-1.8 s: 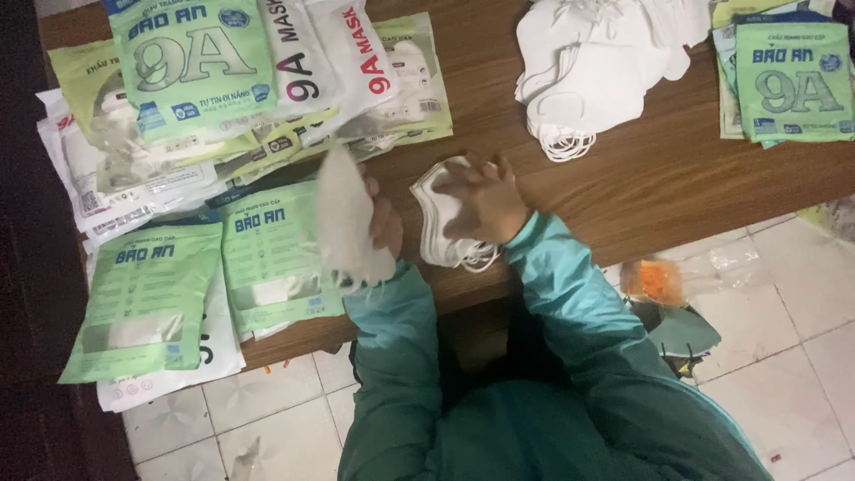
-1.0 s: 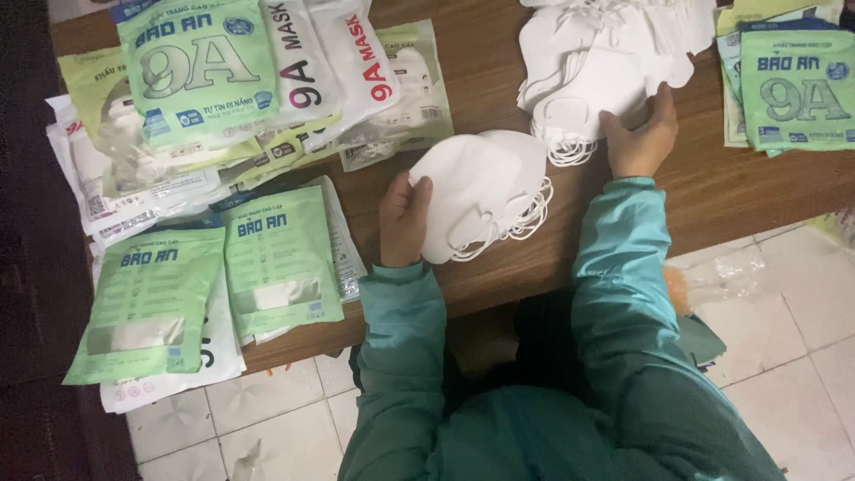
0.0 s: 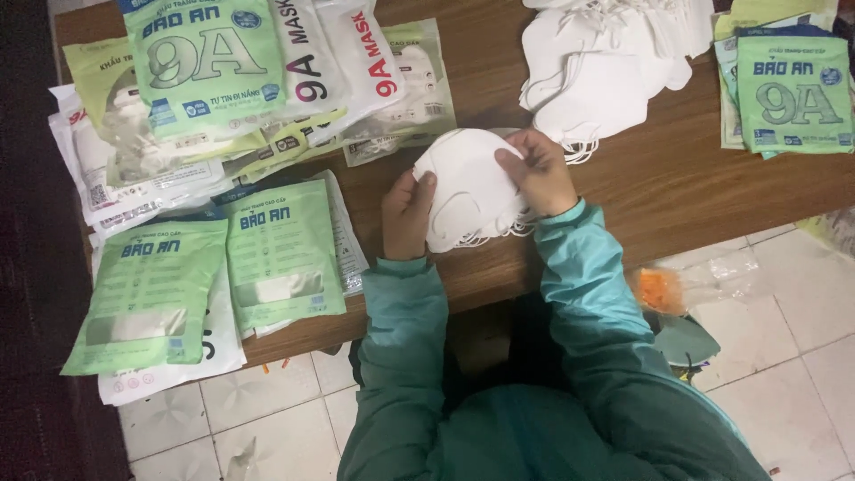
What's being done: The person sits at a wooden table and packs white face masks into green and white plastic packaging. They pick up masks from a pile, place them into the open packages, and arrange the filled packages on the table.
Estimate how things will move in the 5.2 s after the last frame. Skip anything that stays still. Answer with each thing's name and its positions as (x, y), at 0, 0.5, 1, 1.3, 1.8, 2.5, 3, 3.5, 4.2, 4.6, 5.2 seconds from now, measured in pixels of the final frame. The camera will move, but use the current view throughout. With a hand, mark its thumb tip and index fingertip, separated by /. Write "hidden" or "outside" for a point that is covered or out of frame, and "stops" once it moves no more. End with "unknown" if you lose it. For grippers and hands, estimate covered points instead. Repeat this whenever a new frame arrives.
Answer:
bunch of white face masks: (465, 191) (455, 184) (435, 179) (438, 179) (432, 171) (457, 182) (452, 182) (455, 181) (455, 182) (461, 191) (466, 195)
stack of white face masks: (516, 187) (516, 187) (516, 187) (516, 187) (508, 171) (648, 135) (665, 147) stops
white face mask: hidden hidden hidden hidden hidden hidden (566, 68) (558, 68) (562, 82) (469, 198) hidden
left hand: (428, 174)/(434, 162) (416, 173)/(416, 164) (399, 176)/(395, 156) (413, 176)/(407, 160) (409, 172)/(405, 155) (430, 172)/(430, 158) (434, 176)/(436, 163) (436, 174)/(441, 161) (439, 172)/(441, 160) (433, 169)/(437, 159) (439, 178)/(445, 183)
right hand: (496, 149)/(502, 144) (529, 130)/(530, 125) (558, 126)/(577, 97) (553, 110)/(562, 87) (481, 190)/(481, 162) (629, 132)/(624, 108) (574, 90)/(612, 56) (601, 67)/(612, 49) (621, 71)/(617, 73) (487, 160)/(483, 160) (564, 100)/(571, 91)

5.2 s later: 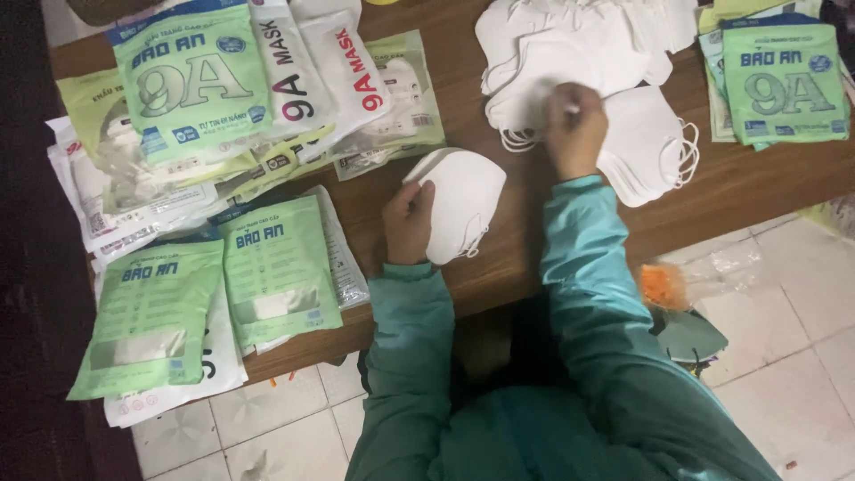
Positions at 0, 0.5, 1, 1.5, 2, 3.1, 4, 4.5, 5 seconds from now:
bunch of white face masks: (457, 200) (459, 204) (453, 202) (430, 199) (432, 201) (446, 203) (455, 204) (431, 186) (437, 195)
white face mask: (534, 91) (528, 95) (531, 117) (509, 143) (510, 127) hidden hidden hidden hidden
white face mask: hidden hidden hidden hidden hidden (511, 140) (462, 199) hidden hidden
left hand: (429, 185)/(435, 190) (432, 185)/(438, 194) (425, 184)/(425, 189) (394, 185)/(405, 194) (404, 185)/(408, 192) (415, 187)/(422, 192) (426, 186)/(433, 195) (394, 181)/(400, 176) (401, 179)/(407, 177)
right hand: (549, 101)/(556, 92) (569, 103)/(583, 90) (587, 104)/(587, 99) (520, 139)/(538, 114) (544, 114)/(553, 109) (529, 147)/(550, 122) (474, 162)/(480, 157) (487, 134)/(508, 98) (513, 125)/(521, 118)

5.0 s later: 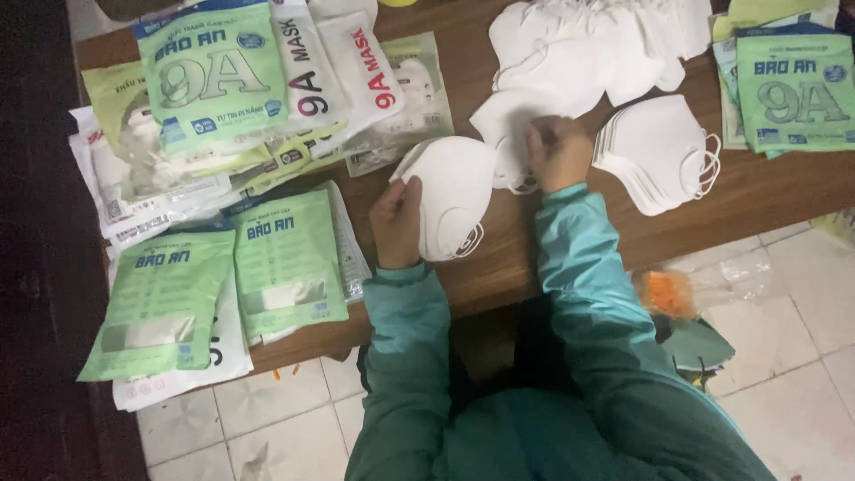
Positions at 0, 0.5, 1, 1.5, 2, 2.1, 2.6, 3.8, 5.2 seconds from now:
bunch of white face masks: (450, 195) (454, 194) (457, 198) (449, 200) (451, 189) (452, 191) (467, 206) (464, 190) (468, 205)
white face mask: (514, 127) (512, 125) (534, 121) (477, 159) (457, 183) (457, 186) hidden hidden hidden
white face mask: hidden hidden hidden (516, 121) (516, 121) (516, 121) (518, 128) (475, 171) hidden
left hand: (414, 178)/(420, 176) (422, 180)/(427, 179) (426, 183)/(431, 182) (419, 179)/(428, 192) (416, 178)/(426, 173) (417, 176)/(423, 172) (437, 187)/(437, 181) (422, 175)/(427, 167) (435, 188)/(441, 180)
right hand: (528, 127)/(536, 121) (505, 145)/(561, 91) (544, 123)/(613, 94) (492, 167)/(537, 113) (467, 190)/(509, 125) (464, 191)/(504, 129) (524, 129)/(565, 106) (503, 169)/(517, 124) (483, 182)/(494, 156)

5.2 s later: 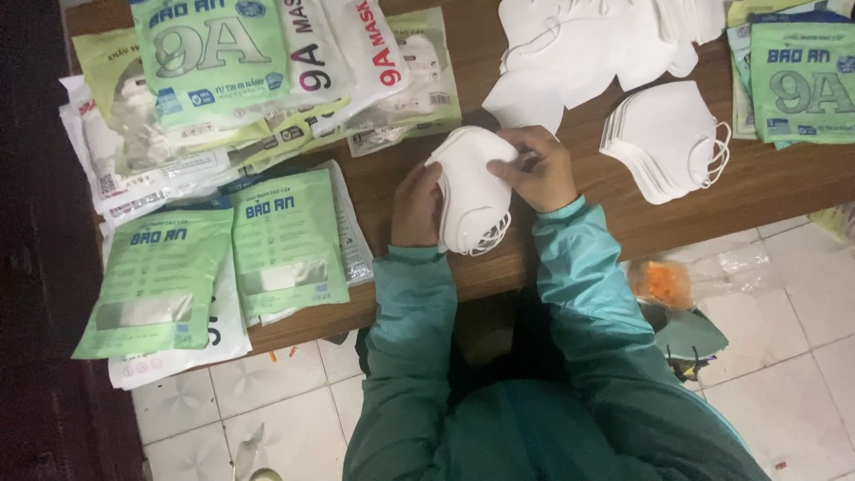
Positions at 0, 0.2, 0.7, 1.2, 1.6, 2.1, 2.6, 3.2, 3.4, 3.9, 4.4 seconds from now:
bunch of white face masks: (472, 187) (472, 194) (470, 196) (460, 191) (463, 184) (465, 179) (474, 191) (471, 189) (460, 181) (450, 178) (454, 189)
white face mask: hidden hidden (477, 190) (507, 176) (559, 115) (510, 89) (480, 181) hidden hidden hidden hidden
left hand: (439, 168)/(444, 161) (434, 162)/(443, 154) (434, 170)/(437, 159) (423, 168)/(428, 159) (421, 166)/(427, 156) (425, 166)/(425, 158) (428, 164)/(435, 156) (454, 175)/(423, 135) (426, 176)/(429, 156) (412, 170)/(416, 156) (426, 160)/(430, 163)
right hand: (487, 164)/(499, 137) (487, 164)/(495, 141) (475, 177)/(490, 140) (519, 154)/(530, 132) (578, 113)/(586, 114) (541, 109)/(547, 105) (501, 156)/(510, 153) (490, 159)/(501, 150) (529, 125)/(536, 123) (527, 124)/(576, 86) (522, 126)/(527, 121)

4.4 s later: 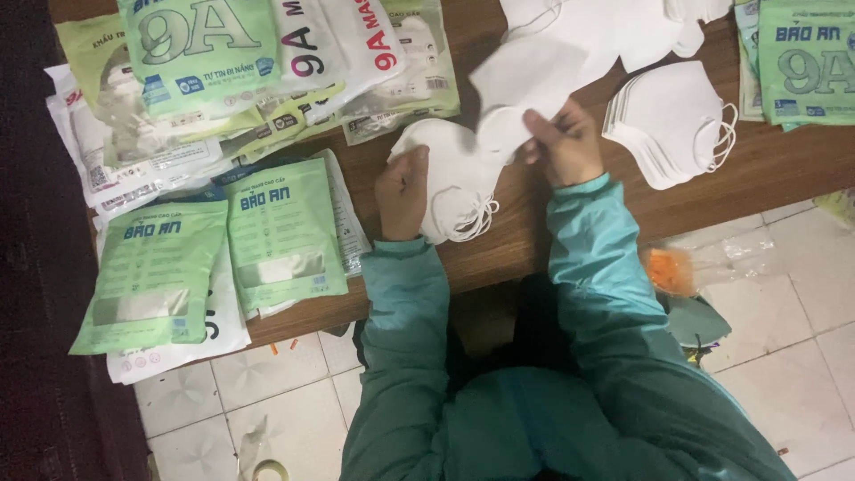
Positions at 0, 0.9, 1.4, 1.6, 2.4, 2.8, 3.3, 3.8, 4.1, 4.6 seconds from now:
bunch of white face masks: (452, 180) (454, 184) (445, 185) (450, 208) (572, 133) (586, 110) stops
white face mask: (521, 91) (465, 174) (432, 162) (418, 154) (455, 162) (463, 159) (467, 159) (460, 157) (461, 158) hidden
white face mask: hidden hidden hidden hidden hidden (573, 122) (572, 122) (572, 112) (483, 163) (470, 169)
left hand: (423, 150)/(427, 154) (420, 161)/(424, 165) (397, 162)/(391, 162) (367, 161)/(379, 177) (399, 155)/(412, 152) (416, 154)/(425, 149) (423, 154)/(427, 145) (418, 155)/(417, 144) (422, 156)/(427, 150) (425, 159)/(430, 154)
right hand: (522, 114)/(527, 108) (522, 137)/(518, 138) (486, 149)/(505, 123) (448, 181)/(484, 134) (605, 127)/(619, 98) (613, 116)/(616, 82) (611, 112)/(611, 107) (611, 88)/(619, 82) (508, 127)/(513, 125) (492, 137)/(497, 131)

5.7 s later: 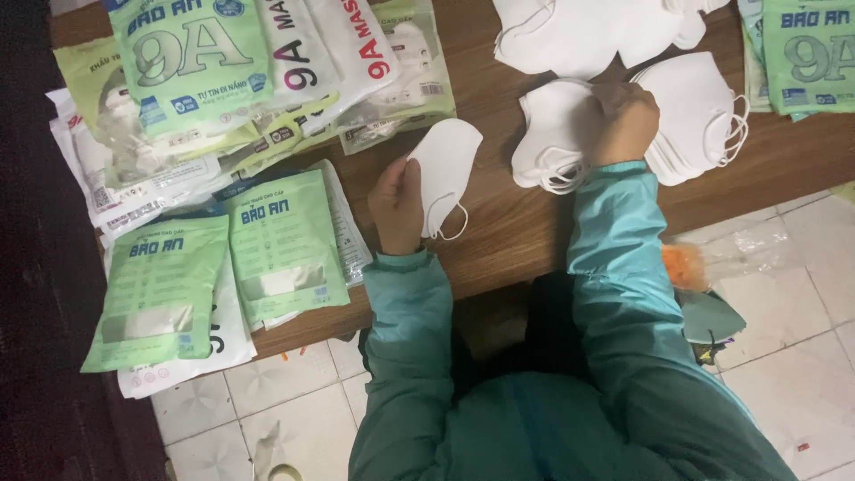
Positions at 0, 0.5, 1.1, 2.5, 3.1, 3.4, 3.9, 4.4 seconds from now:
white face mask: (561, 126) (494, 177) (470, 186) (453, 172) (452, 174) (450, 174) hidden hidden
white face mask: hidden hidden hidden (560, 122) (558, 125) (521, 175) (474, 182) (456, 178)
left hand: (413, 164)/(416, 156) (415, 167)/(419, 158) (429, 169)/(436, 161) (423, 165)/(426, 152) (422, 165)/(423, 153) (425, 167)/(424, 157) (432, 170)/(434, 162) (424, 167)/(426, 159)
right hand: (598, 102)/(590, 86) (518, 130)/(520, 124) (491, 144)/(492, 140) (591, 90)/(604, 101) (604, 89)/(599, 88) (551, 122)/(552, 119) (494, 136)/(495, 133) (563, 110)/(572, 94)

